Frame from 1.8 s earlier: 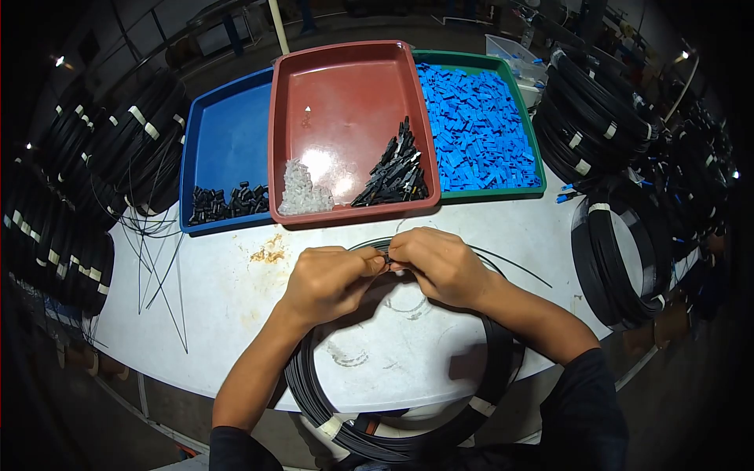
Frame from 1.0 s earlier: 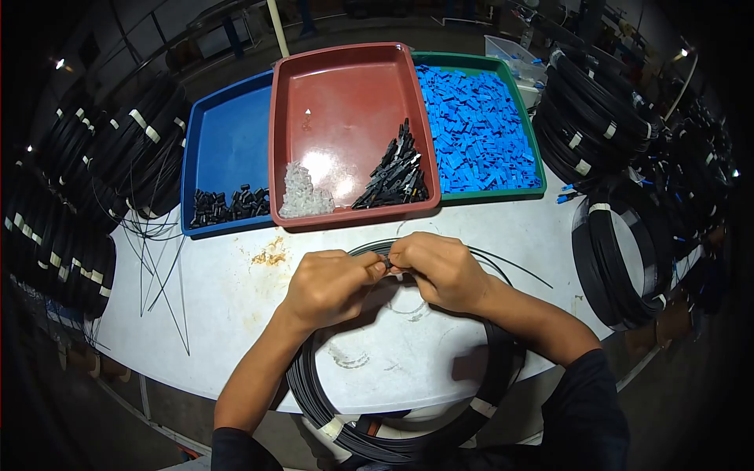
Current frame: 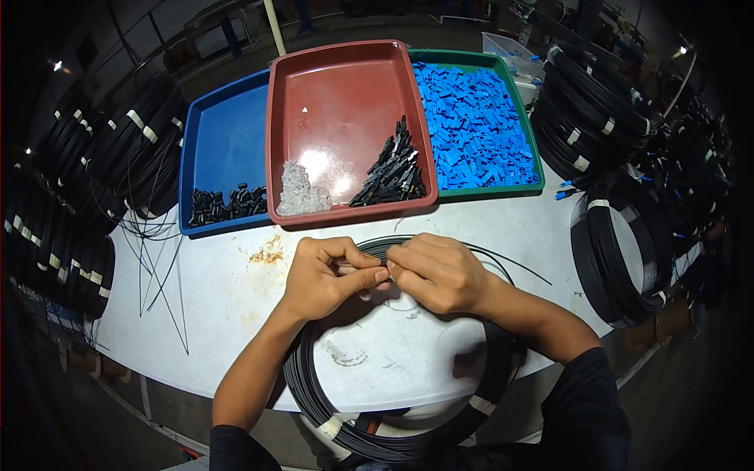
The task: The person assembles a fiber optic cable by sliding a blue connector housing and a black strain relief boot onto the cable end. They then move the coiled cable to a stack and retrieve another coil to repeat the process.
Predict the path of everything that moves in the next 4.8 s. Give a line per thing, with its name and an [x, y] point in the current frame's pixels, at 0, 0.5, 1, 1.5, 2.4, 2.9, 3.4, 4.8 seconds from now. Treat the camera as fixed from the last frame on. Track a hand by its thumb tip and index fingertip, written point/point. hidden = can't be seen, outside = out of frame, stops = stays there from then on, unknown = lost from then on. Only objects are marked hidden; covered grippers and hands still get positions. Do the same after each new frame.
left hand: [381, 272]/[370, 274] [372, 270]/[367, 271] [381, 280]/[375, 278] [379, 271]/[370, 271] [369, 260]/[355, 216] [368, 260]/[353, 218] [373, 264]/[357, 214] [379, 272]/[388, 262]
right hand: [396, 282]/[405, 274] [402, 265]/[398, 260] [417, 264]/[407, 264] [401, 276]/[406, 265] [400, 250]/[406, 241] [401, 247]/[407, 239] [403, 251]/[407, 247] [411, 257]/[403, 248]

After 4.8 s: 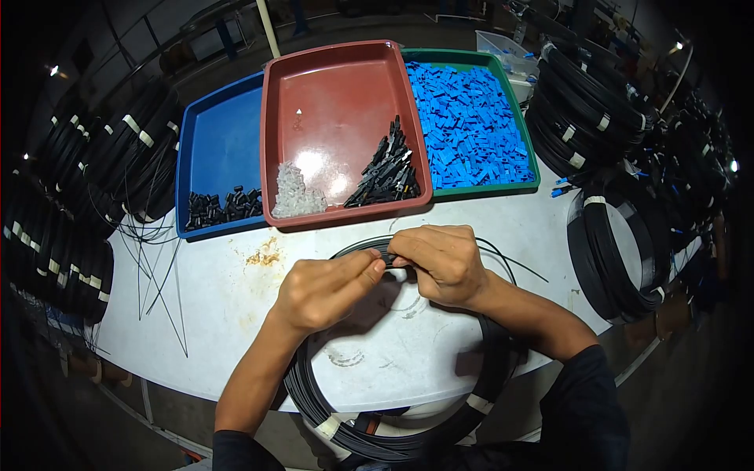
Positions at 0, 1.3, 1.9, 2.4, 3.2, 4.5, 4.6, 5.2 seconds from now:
coiled black fiber optic cable: [396, 349] [391, 351] [395, 353] [402, 362] [361, 358] [365, 383] stops
blue connector housing: hidden [366, 220] [369, 207] [377, 225] [393, 231] hidden hidden [469, 257]
left hand: [374, 272]/[382, 263] [311, 217]/[298, 183] [411, 469]/[449, 451] [426, 451]/[448, 455] outside/[202, 378] [298, 452]/[304, 435] [298, 447]/[303, 428] [279, 433]/[290, 416]
right hand: [405, 257]/[396, 248] [405, 233]/[402, 214] [426, 213]/[407, 196] [459, 206]/[440, 188] [510, 164]/[445, 167] [419, 246]/[413, 238] [425, 228]/[422, 225] [485, 231]/[502, 234]

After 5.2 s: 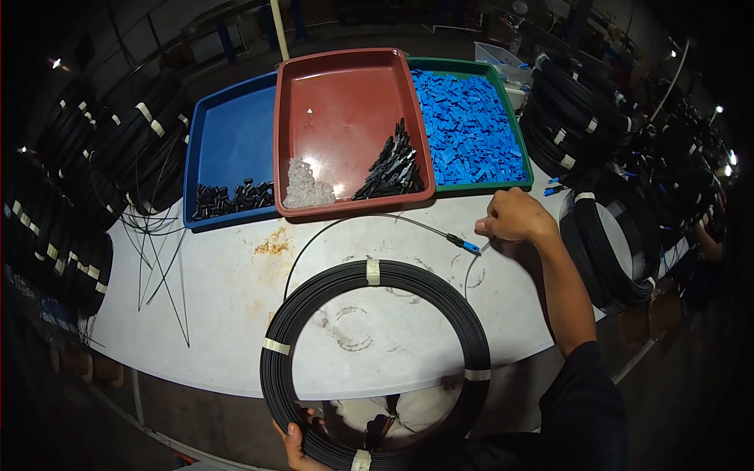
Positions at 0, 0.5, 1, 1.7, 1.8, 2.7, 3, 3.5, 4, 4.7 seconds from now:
coiled black fiber optic cable: [375, 365] [377, 364] [378, 364] [367, 357] [362, 360] [374, 345] [367, 336] [368, 333] [381, 346] [386, 339]
blue connector housing: [470, 247] [516, 234] [489, 253] hidden hidden [543, 232] stops
black strain relief boot: hidden hidden hidden hidden hidden hidden hidden hidden [223, 184] [379, 234]
left hand: [284, 423]/[295, 407] [282, 421]/[284, 405] [287, 421]/[283, 403] [305, 402]/[258, 350] [301, 400]/[258, 347] [241, 267]/[239, 245] [208, 197]/[213, 188] [213, 196]/[216, 188] [223, 193]/[217, 187] [376, 243]/[371, 232]
right hand: [483, 224]/[499, 227] [517, 177]/[521, 155] [513, 183]/[507, 171] [312, 181]/[314, 181] [297, 213]/[302, 208] [371, 232]/[374, 230] [372, 244]/[375, 240] [373, 239]/[375, 237] [400, 228]/[396, 220] [411, 239]/[402, 231]

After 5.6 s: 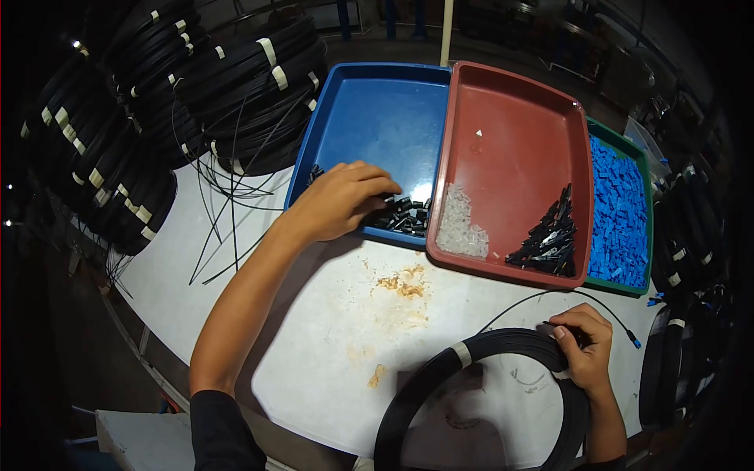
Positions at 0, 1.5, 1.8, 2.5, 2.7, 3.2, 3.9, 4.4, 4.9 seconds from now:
coiled black fiber optic cable: [481, 414] [481, 414] [480, 415] [479, 415] [480, 414] [485, 421] [517, 442] [527, 442] [525, 441]
black strain relief boot: hidden hidden hidden hidden hidden [441, 200] [542, 276] [556, 331] [555, 335]
left hand: [379, 206]/[392, 192] [416, 226]/[421, 213] [412, 222]/[416, 215] [422, 226]/[420, 208] [405, 191]/[402, 183] [446, 214]/[434, 176] [539, 283]/[525, 249] [551, 339]/[551, 313] [547, 340]/[552, 319]

